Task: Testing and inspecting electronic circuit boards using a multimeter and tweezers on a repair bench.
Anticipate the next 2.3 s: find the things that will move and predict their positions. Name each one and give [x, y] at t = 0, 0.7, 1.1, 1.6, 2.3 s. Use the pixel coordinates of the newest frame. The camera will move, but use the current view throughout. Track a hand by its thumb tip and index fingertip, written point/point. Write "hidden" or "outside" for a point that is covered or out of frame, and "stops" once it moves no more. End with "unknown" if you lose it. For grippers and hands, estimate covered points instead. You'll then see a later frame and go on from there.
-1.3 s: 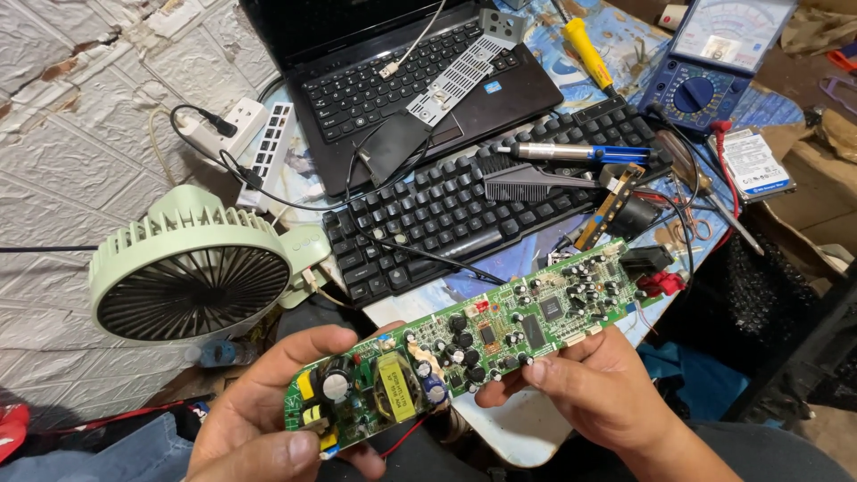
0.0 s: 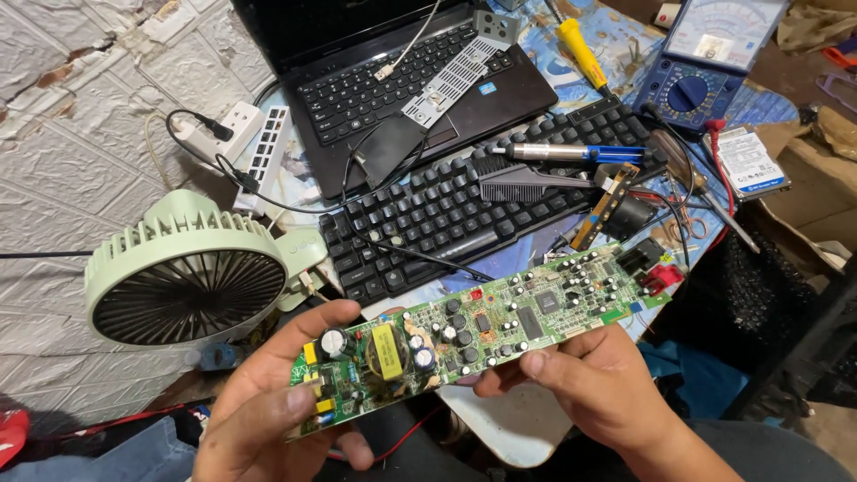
long green circuit board: [482, 329] [532, 314] [540, 307] [525, 323] [528, 322]
left hand: [305, 396]/[362, 310] [363, 326]/[431, 353] [370, 317]/[461, 356] [352, 336]/[448, 351] [359, 332]/[474, 354]
right hand: [520, 361]/[486, 378] [588, 304]/[586, 279] [593, 283]/[603, 340] [609, 288]/[578, 294] [607, 281]/[595, 302]

